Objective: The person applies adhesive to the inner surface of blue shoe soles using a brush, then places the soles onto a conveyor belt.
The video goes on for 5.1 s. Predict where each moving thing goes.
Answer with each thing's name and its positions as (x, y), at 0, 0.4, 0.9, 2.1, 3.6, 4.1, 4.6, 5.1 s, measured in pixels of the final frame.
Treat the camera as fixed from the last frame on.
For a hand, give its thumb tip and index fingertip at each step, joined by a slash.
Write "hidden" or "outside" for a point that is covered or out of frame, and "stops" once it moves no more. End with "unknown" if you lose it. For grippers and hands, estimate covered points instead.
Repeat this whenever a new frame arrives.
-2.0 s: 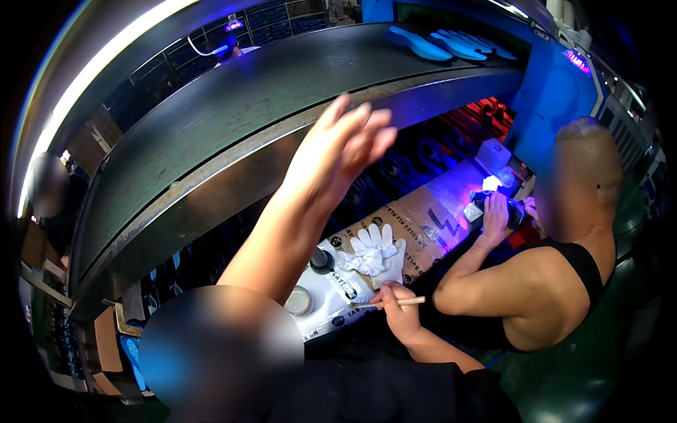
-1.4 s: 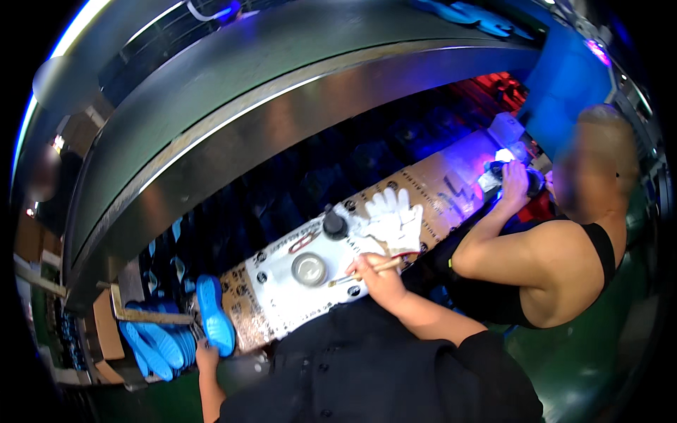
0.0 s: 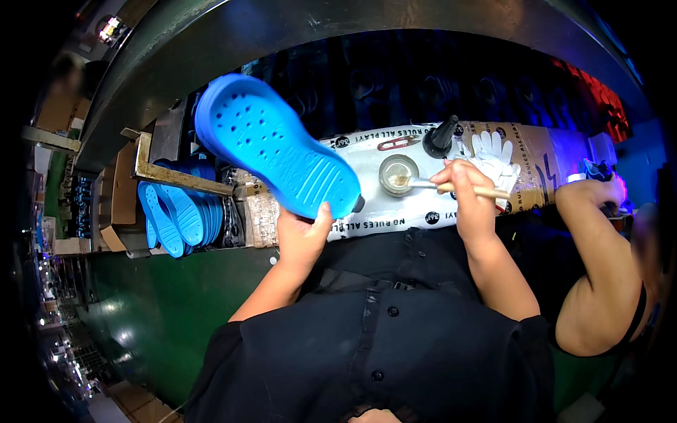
wooden-handled glue brush: (453, 187) (425, 216) (434, 213) (434, 210) (492, 216) (448, 184) (441, 194) (454, 199)
blue shoe sole: (277, 150) (300, 126) (306, 129) (312, 128) hidden hidden hidden hidden
stack of blue shoe soles: (195, 213) (195, 213) (195, 213) (195, 213) (195, 213) (185, 203) (215, 246) (290, 196)
blue shoe sole: hidden hidden hidden hidden hidden (187, 200) (211, 249) (283, 190)
left hand: (326, 205)/(311, 185) (346, 202)/(338, 186) (346, 207)/(335, 185) (352, 199)/(342, 181) (329, 153)/(340, 148) (203, 239)/(209, 242) (233, 287)/(227, 272) (293, 248)/(284, 235)
right hand: (450, 169)/(436, 183) (409, 205)/(412, 211) (414, 198)/(418, 203) (418, 195)/(417, 208) (494, 198)/(478, 210) (446, 164)/(434, 183) (436, 174)/(427, 189) (452, 178)/(437, 193)

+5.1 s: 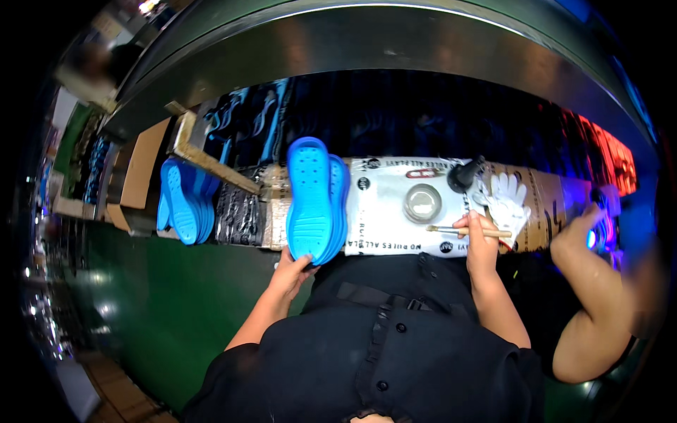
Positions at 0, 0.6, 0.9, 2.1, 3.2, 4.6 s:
wooden-handled glue brush: (471, 232) (448, 208) (447, 210) (448, 241) (445, 249) (507, 259)
blue shoe sole: (309, 199) (307, 212) (315, 219) (355, 141) (346, 163) hidden
left hand: (310, 256)/(301, 242) (289, 238)/(292, 226) (291, 247)/(302, 227) (379, 219)/(369, 194) (384, 223)/(382, 206) (601, 88)/(596, 94)
right hand: (472, 213)/(456, 225) (433, 199)/(436, 205) (436, 200)/(439, 207) (437, 227)/(435, 233) (433, 238)/(432, 241) (512, 242)/(498, 249)

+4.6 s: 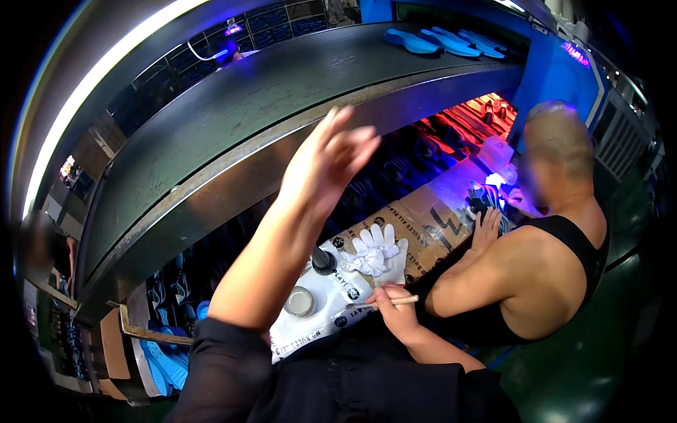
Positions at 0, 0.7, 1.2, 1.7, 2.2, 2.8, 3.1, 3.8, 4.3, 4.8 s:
wooden-handled glue brush: (383, 304) (345, 300) (340, 304) (339, 305) (339, 304) (303, 331) (309, 328) (304, 335) (305, 331) (300, 328)
stack of blue shoe soles: (166, 364) (181, 363) (198, 390) (203, 350) (196, 350) stops
blue shoe sole: hidden (174, 363) (194, 399) (204, 354) (180, 358) (213, 293) (210, 294) (200, 300) (196, 310) (196, 310)
left hand: (327, 118)/(346, 117) (186, 379)/(194, 377) (217, 416)/(215, 408) (223, 377)/(218, 372) (190, 377)/(192, 366) (252, 334)/(233, 318) (252, 336)/(233, 319) (245, 337)/(227, 320) (251, 338)/(233, 324) (251, 336)/(237, 327)
right hand: (375, 290)/(370, 301) (339, 287)/(337, 302) (333, 288)/(333, 302) (332, 290)/(332, 304) (333, 288)/(330, 302) (288, 326)/(294, 329) (294, 322)/(302, 327) (291, 333)/(297, 334) (288, 328)/(295, 331) (285, 325)/(292, 329)

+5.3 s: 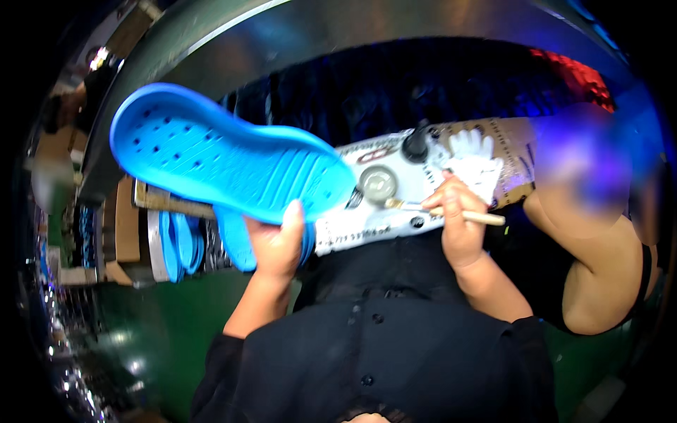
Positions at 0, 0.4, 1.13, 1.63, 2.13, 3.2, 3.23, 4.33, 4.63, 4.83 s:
wooden-handled glue brush: (446, 211) (504, 224) (468, 210) (448, 186) (404, 183) (400, 217) (397, 217) (398, 218) (407, 218) (408, 226)
blue shoe sole: (233, 159) (512, 93) hidden hidden hidden hidden hidden hidden hidden hidden
blue shoe sole: (267, 219) (267, 219) (267, 219) (273, 214) (273, 219) (269, 148) (270, 148) (274, 151) (273, 165) (300, 186)
left hand: (297, 205)/(263, 175) (537, 127)/(523, 105) (270, 211)/(261, 195) (263, 250)/(253, 249) (266, 246)/(274, 232) (326, 209)/(310, 190) (328, 210)/(313, 192) (332, 213)/(325, 198) stops
right hand: (443, 190)/(429, 209) (474, 199)/(464, 211) (465, 192)/(452, 203) (442, 168)/(432, 182) (389, 178)/(395, 182) (384, 208)/(384, 212) (381, 209)/(383, 212) (378, 213)/(386, 216) (384, 209)/(391, 216) (376, 212)/(385, 219)

